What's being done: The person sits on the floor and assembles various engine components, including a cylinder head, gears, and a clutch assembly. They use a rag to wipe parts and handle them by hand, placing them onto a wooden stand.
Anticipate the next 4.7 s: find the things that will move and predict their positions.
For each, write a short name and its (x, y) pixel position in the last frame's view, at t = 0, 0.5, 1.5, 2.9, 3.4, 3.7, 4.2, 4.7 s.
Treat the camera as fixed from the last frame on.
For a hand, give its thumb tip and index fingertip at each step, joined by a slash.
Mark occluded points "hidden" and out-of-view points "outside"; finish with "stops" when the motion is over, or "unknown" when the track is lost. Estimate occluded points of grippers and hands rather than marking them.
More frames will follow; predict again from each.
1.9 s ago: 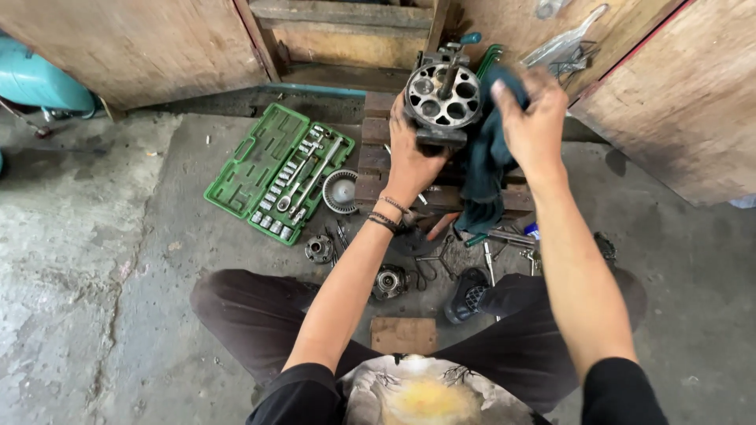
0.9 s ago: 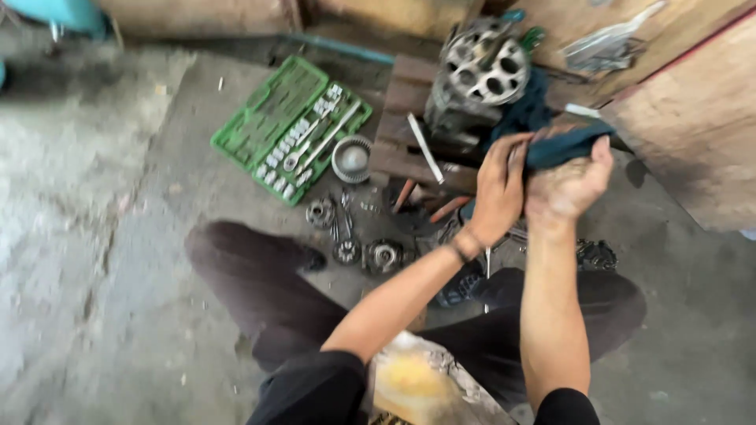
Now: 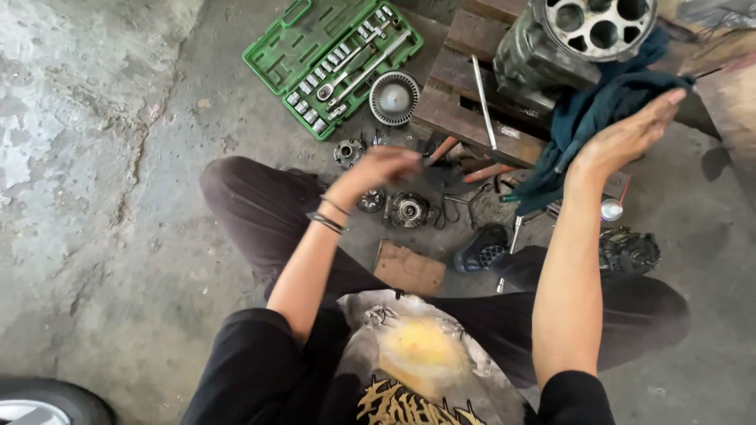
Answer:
dark teal rag: (597, 118) (597, 107) (599, 140) stops
round metal valve plate: (371, 201) (371, 201) (377, 189) (371, 108) (383, 110) (385, 114) (410, 116) (427, 120)
left hand: (410, 160)/(419, 159) (365, 188)/(353, 179) (376, 198)/(372, 191) (364, 115)/(363, 110) (373, 121)/(371, 103) (380, 128)/(381, 112) (405, 136)/(404, 119) (380, 129)/(396, 114)
right hand: (667, 102)/(681, 88) (680, 93)/(683, 103) (694, 159)/(708, 129) (676, 157)/(671, 182) (659, 166)/(659, 198) (657, 160)/(665, 174) (471, 172)/(492, 140) (458, 143)/(459, 139)

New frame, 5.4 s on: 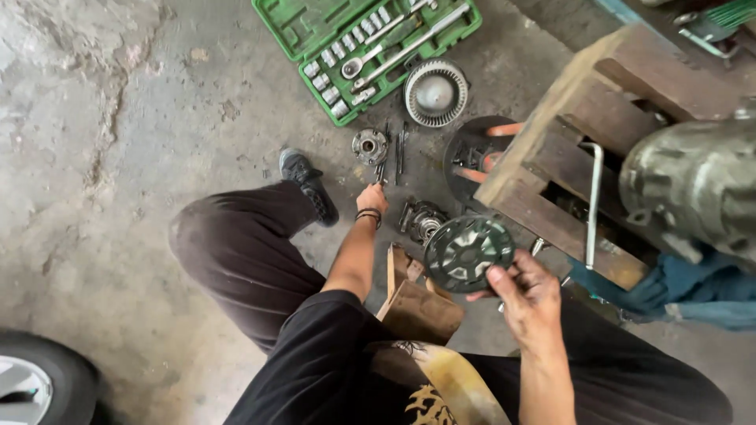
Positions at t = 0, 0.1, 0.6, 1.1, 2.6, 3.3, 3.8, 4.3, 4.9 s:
round metal valve plate: (469, 254) (460, 259) (440, 252) (426, 246) (641, 356) outside outside outside outside
left hand: (382, 197)/(382, 188) (381, 191)/(383, 185) (388, 190)/(386, 191) (385, 186)/(384, 188) (384, 169)/(372, 167) (459, 264)/(465, 246) (453, 292)/(457, 276) (451, 291)/(454, 274) (449, 285)/(452, 273)
right hand: (492, 273)/(488, 256) (483, 276)/(478, 260) (463, 267)/(456, 260) (450, 260)/(444, 256) (684, 388)/(675, 351) outside outside outside outside

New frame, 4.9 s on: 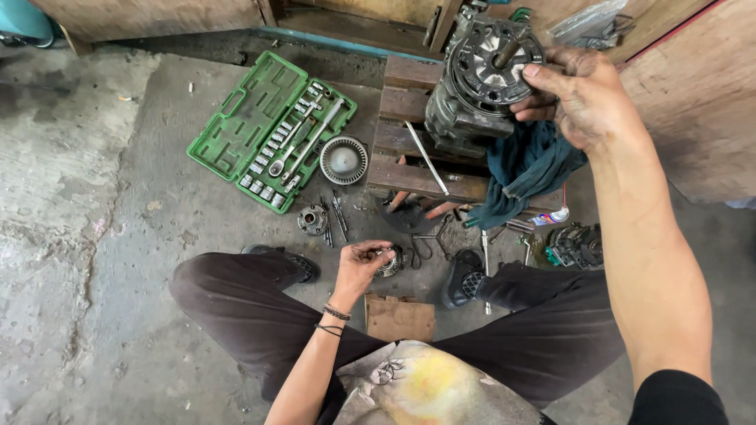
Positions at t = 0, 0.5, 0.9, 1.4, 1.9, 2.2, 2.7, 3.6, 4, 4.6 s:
small metal dowel pin: hidden hidden hidden hidden hidden (486, 201) (526, 164) hidden hidden hidden
left hand: (391, 256)/(391, 247) (394, 252)/(393, 244) (393, 251)/(393, 242) (392, 249)/(392, 240) (439, 233)/(426, 209) (485, 203)/(470, 200) (522, 167)/(534, 155) (490, 96)/(474, 23) (494, 92)/(472, 24) (500, 90)/(471, 25)
right hand: (529, 70)/(524, 58) (528, 70)/(536, 50) (523, 71)/(530, 63) (522, 76)/(534, 57) (507, 190)/(503, 170) (495, 211)/(493, 202) (532, 168)/(528, 166) (552, 57)/(554, 48) (549, 57)/(549, 48) (553, 59)/(547, 58)

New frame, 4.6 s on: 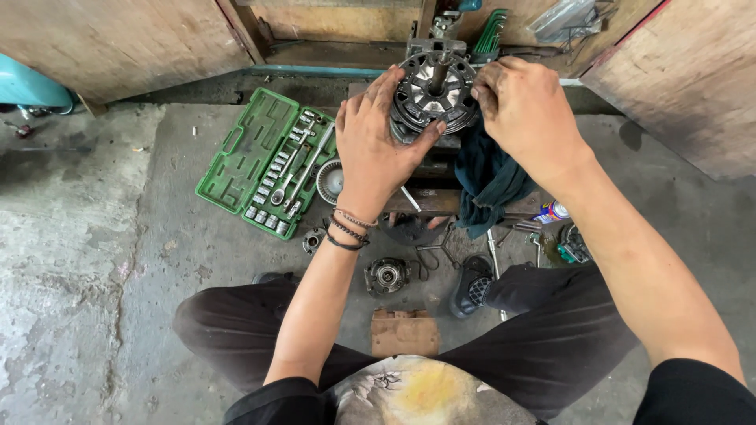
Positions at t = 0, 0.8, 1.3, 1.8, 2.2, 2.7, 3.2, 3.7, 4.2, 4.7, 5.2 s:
left hand: (442, 126)/(400, 71) (402, 83)/(397, 76) (400, 81)/(397, 73) (398, 83)/(392, 77) (403, 77)/(395, 79) (403, 75)/(394, 74) (391, 63)/(385, 66) (397, 68)/(387, 74) (447, 124)/(424, 49) (452, 116)/(419, 51) (442, 120)/(424, 49)
right hand: (488, 90)/(482, 90) (485, 90)/(485, 85) (487, 90)/(486, 85) (488, 91)/(485, 83) (488, 90)/(489, 80) (489, 91)/(489, 82) (490, 85)/(488, 77) (503, 52)/(504, 64) (504, 79)/(502, 77) (500, 73)/(501, 71) (505, 75)/(506, 72)

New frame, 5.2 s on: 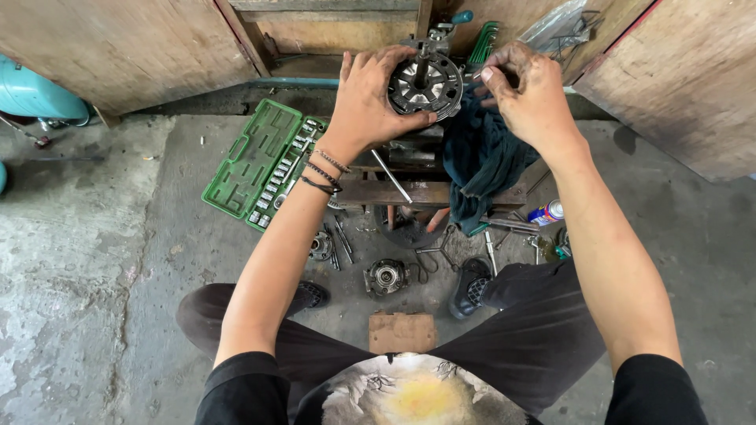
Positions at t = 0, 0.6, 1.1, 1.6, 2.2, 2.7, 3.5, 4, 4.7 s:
small metal dowel pin: (474, 76) (465, 85) (462, 89) (465, 89) (462, 91) hidden hidden hidden hidden
left hand: (430, 119)/(412, 52) (428, 127)/(419, 56) (422, 131)/(415, 41) (424, 124)/(392, 44) (434, 124)/(396, 53) (442, 122)/(396, 59) (436, 126)/(400, 59) (406, 118)/(395, 68) (404, 117)/(392, 68)
right hand: (487, 75)/(488, 72) (476, 86)/(475, 80) (473, 90)/(472, 83) (477, 89)/(473, 85) (475, 89)/(472, 85) (470, 87)/(469, 82) (471, 91)/(469, 86) (481, 97)/(472, 93) (478, 103)/(468, 88)

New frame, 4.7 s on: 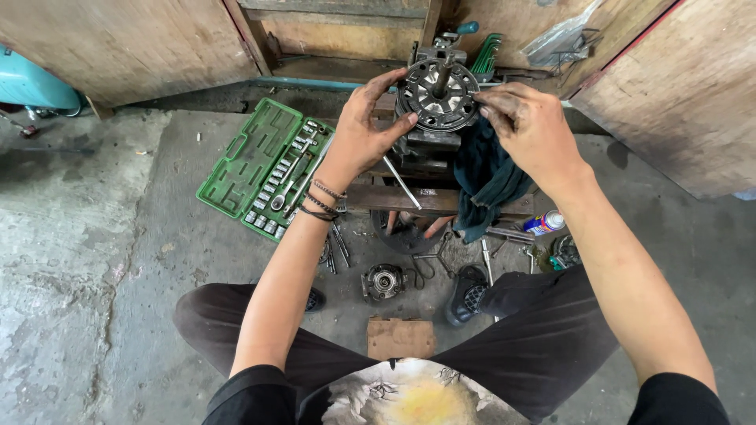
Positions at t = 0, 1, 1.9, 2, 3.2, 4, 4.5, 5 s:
left hand: (413, 122)/(404, 73) (403, 89)/(408, 77) (394, 84)/(397, 79) (392, 83)/(397, 78) (403, 86)/(404, 78) (405, 70)/(404, 64) (400, 83)/(404, 72) (403, 110)/(398, 84)
right hand: (488, 111)/(478, 96) (486, 113)/(484, 89) (472, 115)/(476, 95) (479, 108)/(479, 91) stops

